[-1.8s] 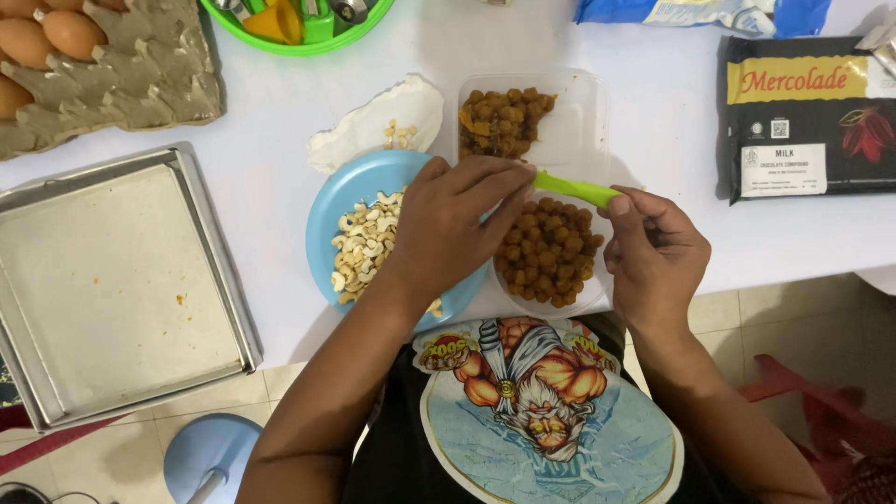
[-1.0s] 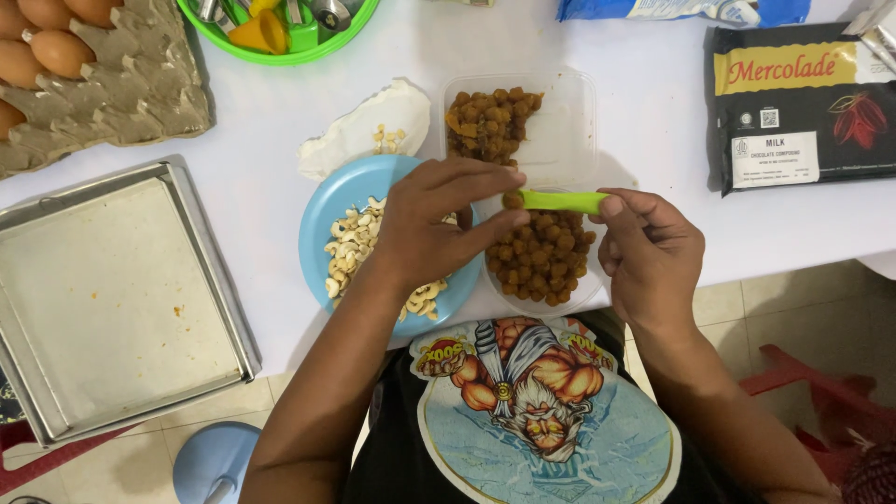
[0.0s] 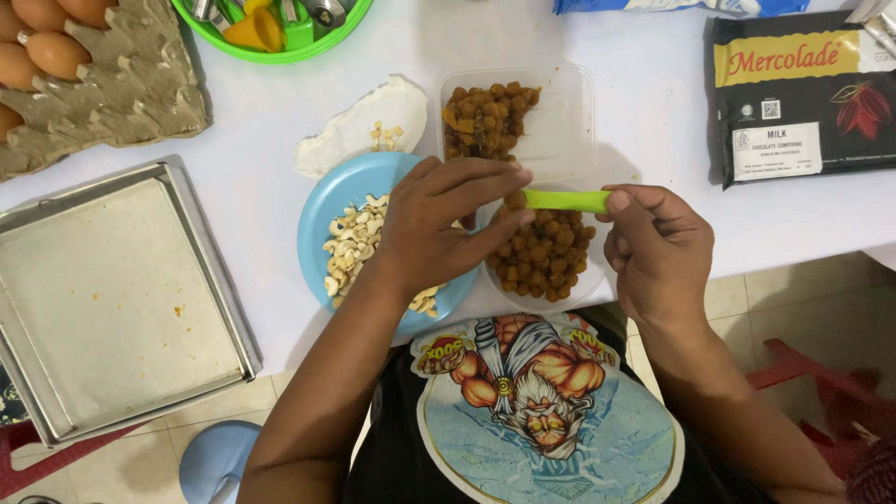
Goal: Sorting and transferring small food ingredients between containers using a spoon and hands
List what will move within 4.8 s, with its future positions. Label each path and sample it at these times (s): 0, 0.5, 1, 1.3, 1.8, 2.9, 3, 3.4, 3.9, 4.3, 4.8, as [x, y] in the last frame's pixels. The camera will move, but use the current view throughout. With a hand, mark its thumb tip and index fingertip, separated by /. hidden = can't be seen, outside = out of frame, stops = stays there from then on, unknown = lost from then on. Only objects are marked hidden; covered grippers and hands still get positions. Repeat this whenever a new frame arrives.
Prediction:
small green plastic spoon: [566, 200] [615, 200] [573, 272] [601, 214] [551, 157] [558, 159] [570, 153] [556, 164] [584, 185] [590, 199] [589, 209]
small brown paste ball: [514, 200] [559, 188] hidden hidden hidden hidden hidden hidden hidden hidden hidden
small brown paste ball: hidden hidden hidden hidden hidden [520, 173] [527, 168] [518, 173] [539, 195] hidden hidden
left hand: [528, 207]/[530, 181] [537, 230]/[513, 162] [494, 206]/[490, 173] [475, 203]/[472, 170] [445, 217]/[436, 189] [450, 211]/[439, 183] [447, 212]/[436, 183] [452, 215]/[442, 183] [527, 223]/[529, 182] [540, 220]/[558, 193] [547, 230]/[541, 213]
right hand: [615, 198]/[609, 194] [670, 219]/[669, 208] [614, 299]/[624, 290] [642, 231]/[654, 219] [589, 165]/[592, 150] [605, 149]/[603, 149] [622, 144]/[619, 142] [598, 162]/[598, 150] [637, 170]/[628, 164] [635, 183]/[627, 180] [644, 190]/[637, 184]

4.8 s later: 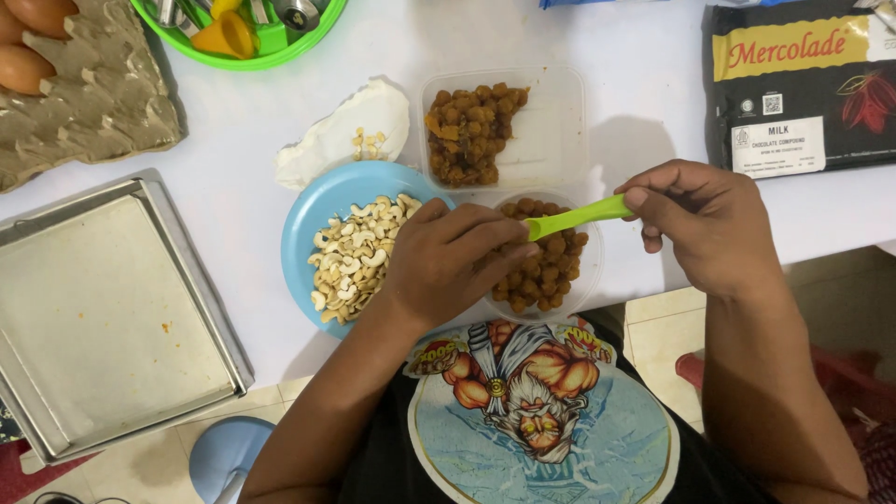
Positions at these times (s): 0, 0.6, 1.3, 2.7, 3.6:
small green plastic spoon: [577, 217] [577, 139] [550, 137] [548, 131] [575, 218]
left hand: [530, 244]/[524, 228] [525, 293]/[516, 254] [504, 257]/[503, 236] [444, 217]/[439, 189] [440, 212]/[435, 185]
right hand: [633, 197]/[626, 191] [626, 138]/[628, 133] [603, 131]/[595, 142] [593, 126]/[589, 123] [634, 202]/[636, 202]

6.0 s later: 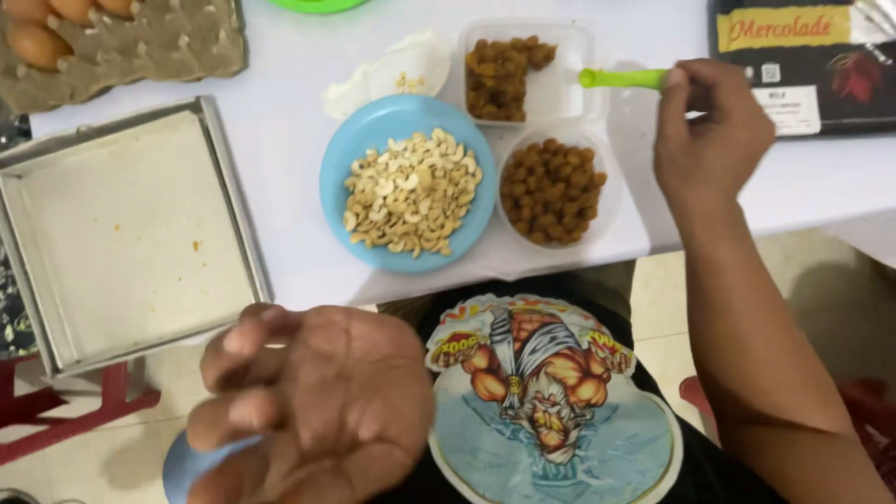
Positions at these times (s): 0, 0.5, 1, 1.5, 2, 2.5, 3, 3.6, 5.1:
small green plastic spoon: [623, 78] [577, 19] [584, 48] [592, 57] [626, 75] [650, 180] [648, 53] [610, 43] [621, 85]
small brown paste ball: hidden hidden [540, 49] [550, 100] [572, 107] hidden hidden hidden hidden
small brown paste ball: hidden hidden hidden hidden hidden hidden hidden [567, 18] [565, 110]
left hand: outside/[238, 468] [333, 263]/[308, 200] [346, 247]/[323, 181] [369, 243]/[358, 180] [388, 237]/[381, 175] [495, 180]/[474, 131] [492, 181]/[472, 123] [485, 186]/[463, 128] [477, 180]/[441, 122]
right hand: [674, 73]/[680, 69] [611, 23]/[624, 10] [610, 58]/[611, 44] [623, 54]/[625, 48] [662, 60]/[661, 62] [681, 187]/[683, 179] [681, 70]/[682, 60] [638, 59]/[645, 44] [661, 71]/[661, 78]

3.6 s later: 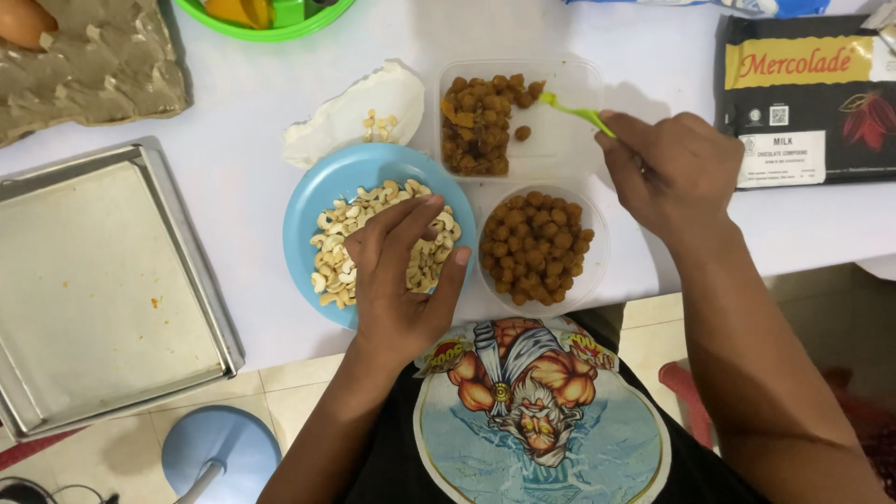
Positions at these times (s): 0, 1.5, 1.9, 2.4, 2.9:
small green plastic spoon: [577, 112] [591, 143] [615, 171] [555, 132] [545, 133]
small brown paste ball: [536, 88] [540, 164] hidden hidden hidden
small brown paste ball: [522, 133] [522, 133] [522, 133] [508, 164] [502, 158]
left hand: [463, 252]/[439, 202] [455, 247]/[417, 199] [469, 246]/[439, 199] [458, 252]/[433, 207] [467, 234]/[458, 202]
right hand: [604, 126]/[609, 114] [627, 132]/[627, 137] [652, 170]/[655, 164] [590, 118]/[588, 117] [579, 124]/[577, 124]

